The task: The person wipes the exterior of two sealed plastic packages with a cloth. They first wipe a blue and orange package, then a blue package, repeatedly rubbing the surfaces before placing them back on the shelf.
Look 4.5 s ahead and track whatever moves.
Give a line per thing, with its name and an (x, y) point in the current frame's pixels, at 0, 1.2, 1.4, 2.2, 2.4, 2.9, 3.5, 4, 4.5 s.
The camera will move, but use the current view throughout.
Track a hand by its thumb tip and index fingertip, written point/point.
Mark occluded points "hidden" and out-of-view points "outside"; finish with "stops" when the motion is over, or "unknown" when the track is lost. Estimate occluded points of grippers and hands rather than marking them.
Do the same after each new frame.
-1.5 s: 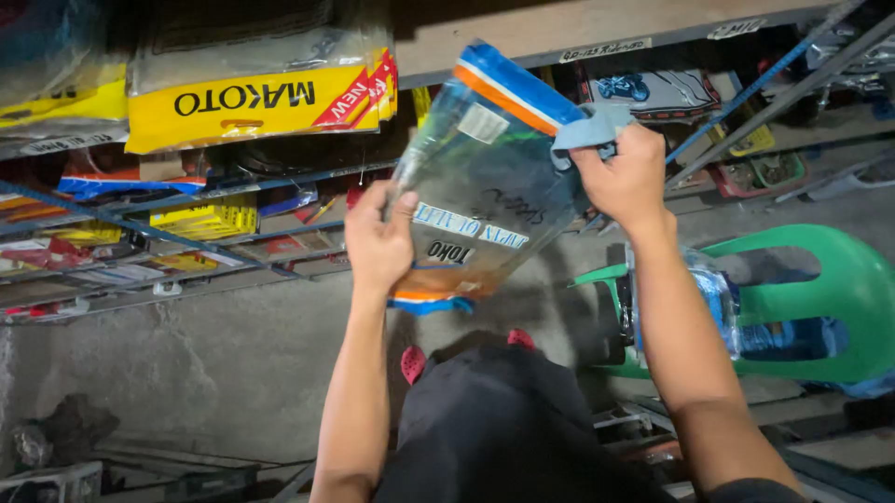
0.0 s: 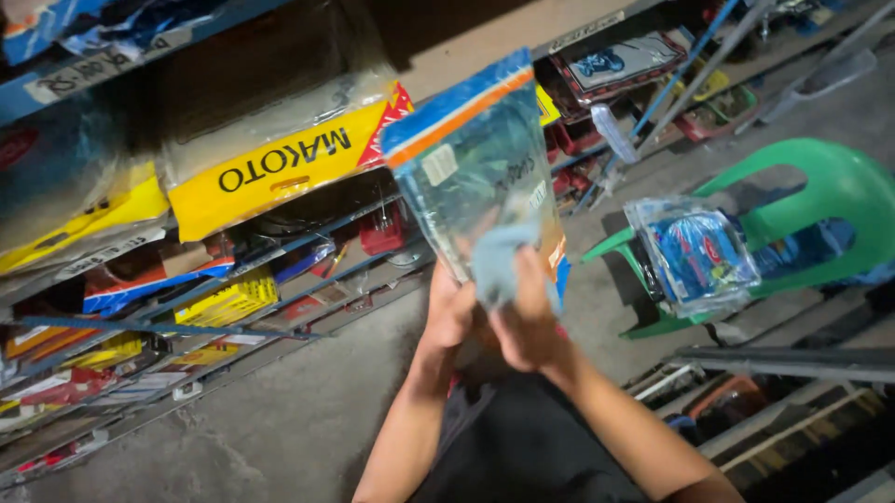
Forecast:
clear plastic package with blue and orange ends: (478, 189) (554, 228) (551, 232) (449, 238) (443, 237) (476, 223) (511, 200) (505, 226) (442, 264)
light blue cloth: (501, 260) (602, 108) (590, 121) (475, 192) (516, 181) (497, 218) (522, 219) (506, 160) (480, 127)
left hand: (496, 278)/(492, 219) (554, 278)/(567, 250) (554, 280)/(569, 251) (451, 298)/(453, 269) (437, 305)/(444, 269) (469, 306)/(467, 254) (502, 279)/(484, 225) (525, 296)/(492, 221) (467, 345)/(437, 272)
right hand: (503, 303)/(497, 295) (546, 233)/(531, 210) (546, 231)/(533, 219) (459, 218)/(466, 186) (516, 156)/(538, 115) (488, 243)/(497, 200) (527, 272)/(514, 230) (523, 154)/(496, 145) (457, 206)/(456, 143)

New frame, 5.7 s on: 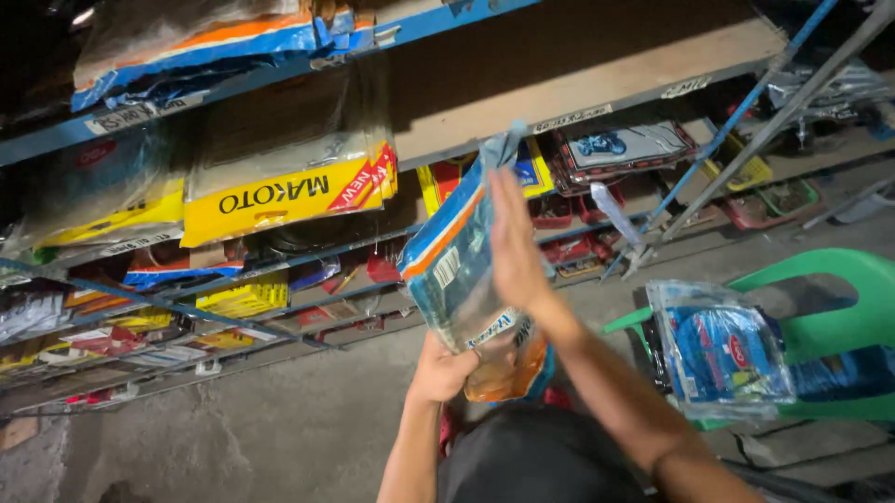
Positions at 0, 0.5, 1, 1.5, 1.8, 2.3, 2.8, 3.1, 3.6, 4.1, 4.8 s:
clear plastic package with blue and orange ends: (478, 279) (489, 282) (506, 279) (517, 245) (516, 279) (501, 248) (461, 246) (490, 271) (480, 232) (488, 244) (495, 271)
light blue cloth: (501, 151) (523, 143) (502, 173) (490, 236) (562, 142) (503, 255) (507, 214) (505, 179) (530, 286) (534, 194) (547, 182)
left hand: (510, 353)/(509, 324) (480, 361)/(493, 308) (490, 352)/(490, 320) (503, 338)/(508, 312) (521, 361)/(536, 349) (484, 329)/(499, 315) (477, 321)/(481, 298) (497, 333)/(503, 315) (454, 288)/(477, 241) (482, 307)/(497, 289) (483, 307)/(493, 298)
right hand: (505, 228)/(488, 177) (530, 210)/(516, 163) (484, 280)/(473, 203) (467, 345)/(467, 263) (556, 227)/(541, 170) (465, 327)/(459, 250) (501, 286)/(493, 240) (499, 290)/(477, 212) (512, 334)/(495, 268) (521, 265)/(515, 228) (517, 234)/(523, 190)

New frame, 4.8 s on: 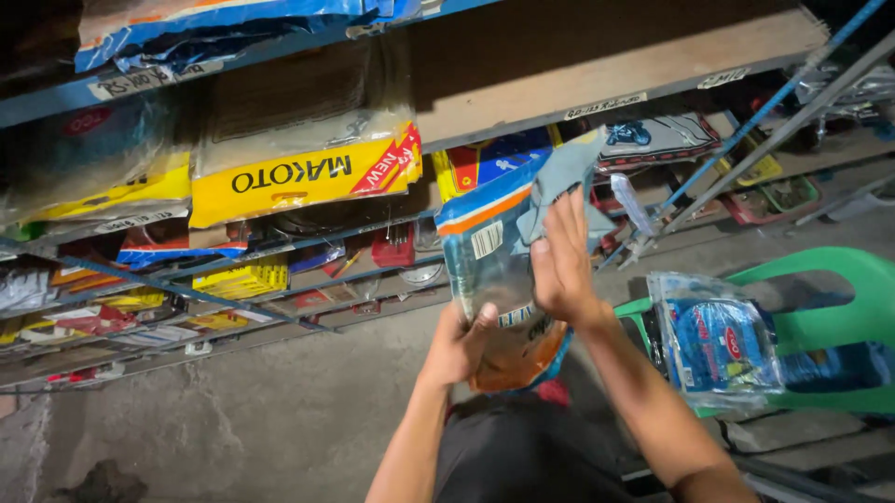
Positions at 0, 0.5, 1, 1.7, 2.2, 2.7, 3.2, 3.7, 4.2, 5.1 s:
clear plastic package with blue and orange ends: (506, 272) (501, 305) (496, 280) (489, 251) (500, 246) (544, 255) (515, 275) (509, 273) (453, 299) (346, 342)
light blue cloth: (562, 182) (502, 218) (597, 186) (557, 170) (575, 168) (509, 239) (549, 220) (553, 215) (501, 250) (327, 259)
left hand: (495, 310)/(505, 301) (496, 313)/(485, 312) (473, 287)/(460, 270) (417, 247)/(423, 278) (430, 274)/(425, 264) (499, 279)/(485, 241) (467, 276)/(456, 274) (448, 285)/(439, 291) (445, 311)/(413, 264) (327, 333)/(327, 332)
right hand: (531, 236)/(537, 190) (517, 205)/(493, 203) (517, 194)/(543, 215) (576, 173)/(563, 157) (580, 173)/(575, 210) (495, 240)/(525, 239) (561, 214)/(575, 218) (565, 203)/(588, 218) (491, 246)/(535, 250) (352, 294)/(349, 236)

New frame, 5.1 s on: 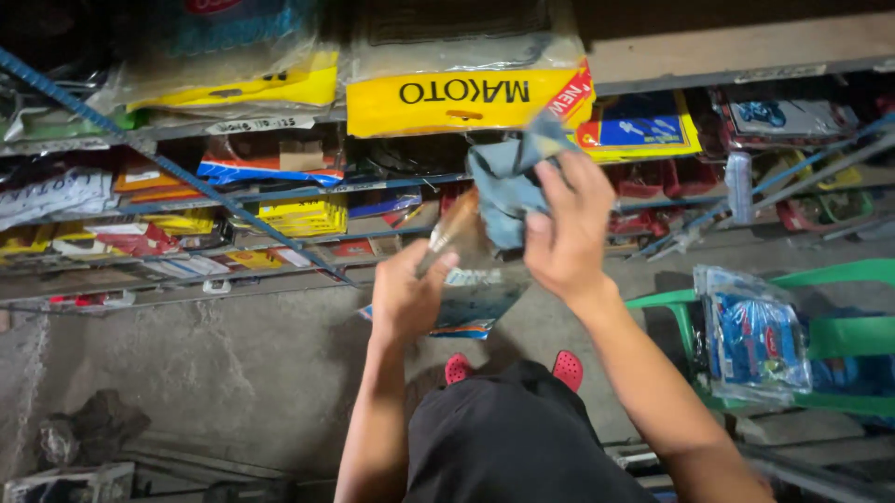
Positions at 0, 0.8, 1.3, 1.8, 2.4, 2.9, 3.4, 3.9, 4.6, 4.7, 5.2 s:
clear plastic package with blue and orange ends: (468, 272) (493, 270) (489, 257) (496, 240) (514, 238) (531, 248) (536, 253) (504, 242) (468, 204) (483, 215) (512, 243)
light blue cloth: (510, 179) (535, 208) (675, 167) (588, 214) (576, 195) (593, 216) (572, 210) (625, 176) (603, 210) (610, 215) (660, 198)
left hand: (452, 259)/(449, 259) (504, 241)/(491, 241) (434, 229)/(437, 214) (426, 214)/(429, 236) (542, 239)/(514, 165) (512, 234)/(497, 240) (529, 232)/(504, 249) (442, 218)/(433, 232) (360, 205)/(359, 214) (377, 209)/(375, 220) (412, 234)/(375, 199)
right hand: (534, 221)/(538, 159) (545, 209)/(559, 212) (727, 172)/(683, 148) (593, 211)/(587, 238) (578, 206)/(578, 228) (595, 223)/(608, 231) (572, 217)/(591, 217) (643, 174)/(640, 206) (608, 206)/(593, 224) (621, 202)/(605, 221) (666, 198)/(651, 228)

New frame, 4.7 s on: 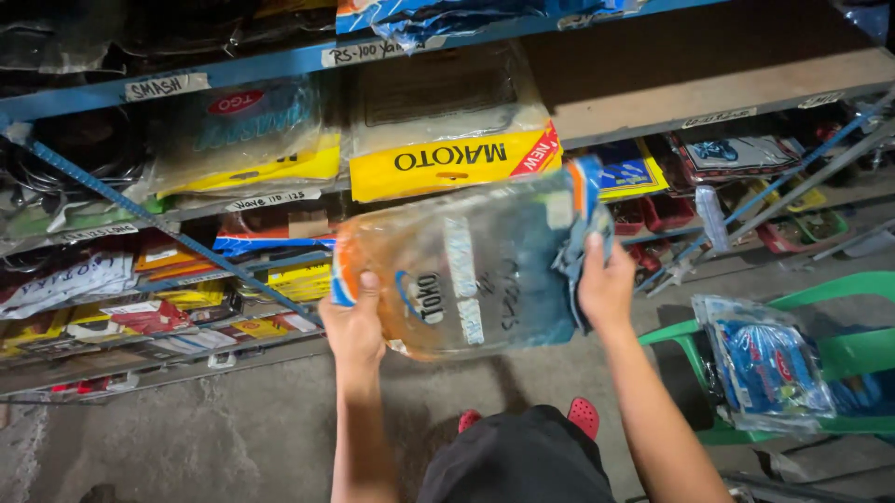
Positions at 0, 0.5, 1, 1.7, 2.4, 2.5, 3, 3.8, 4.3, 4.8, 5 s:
clear plastic package with blue and orange ends: (468, 263) (498, 286) (528, 280) (658, 223) (783, 171) (784, 140) (778, 146) (821, 142) (785, 189) (656, 201) (714, 208)
light blue cloth: (585, 251) (626, 233) (603, 221) (810, 136) (869, 137) (853, 133) (848, 157) (829, 149) (771, 167) (695, 192) (717, 168)
left hand: (371, 266)/(370, 277) (405, 286)/(369, 258) (515, 281)/(510, 274) (640, 213)/(635, 220) (762, 231)/(783, 190) (751, 231)/(767, 199) (768, 220)/(776, 194) (796, 195)/(797, 152) (762, 219)/(727, 157) (641, 247)/(656, 215) (707, 256)/(693, 189)
right hand: (593, 239)/(581, 258) (631, 233)/(623, 260) (589, 226)/(611, 248) (758, 169)/(793, 148) (808, 176)/(835, 120) (778, 179)/(815, 123) (787, 177)/(808, 145) (783, 200)/(785, 156) (732, 203)/(751, 173) (678, 219)/(687, 179) (689, 217)/(699, 175)

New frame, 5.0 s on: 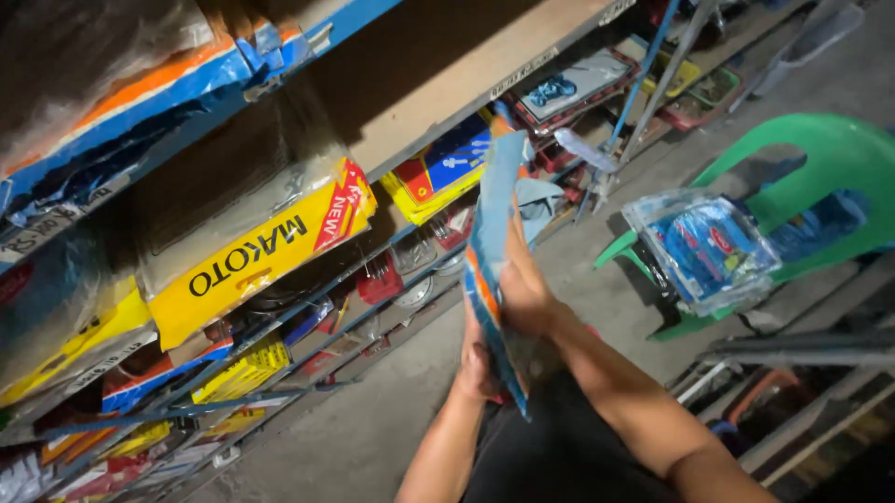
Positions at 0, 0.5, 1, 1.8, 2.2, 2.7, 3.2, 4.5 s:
clear plastic package with blue and orange ends: (489, 272) (513, 251) (520, 251) (535, 180) (512, 197) (543, 203) (528, 188) (516, 218)
light blue cloth: (503, 203) (530, 194) (538, 184) (524, 225) (533, 209) (574, 220) (551, 221) (546, 217)
left hand: (479, 349)/(478, 244) (491, 337)/(482, 221) (503, 289)/(498, 235) (466, 281)/(476, 230) (518, 331)/(481, 210) (565, 327)/(572, 248) (497, 256)/(512, 199) (500, 263)/(479, 212)
right hand: (493, 268)/(493, 212) (503, 264)/(514, 211) (532, 240)/(512, 190) (495, 301)/(480, 256) (494, 243)/(536, 186) (541, 298)/(533, 276) (530, 274)/(528, 261) (504, 272)/(497, 242)

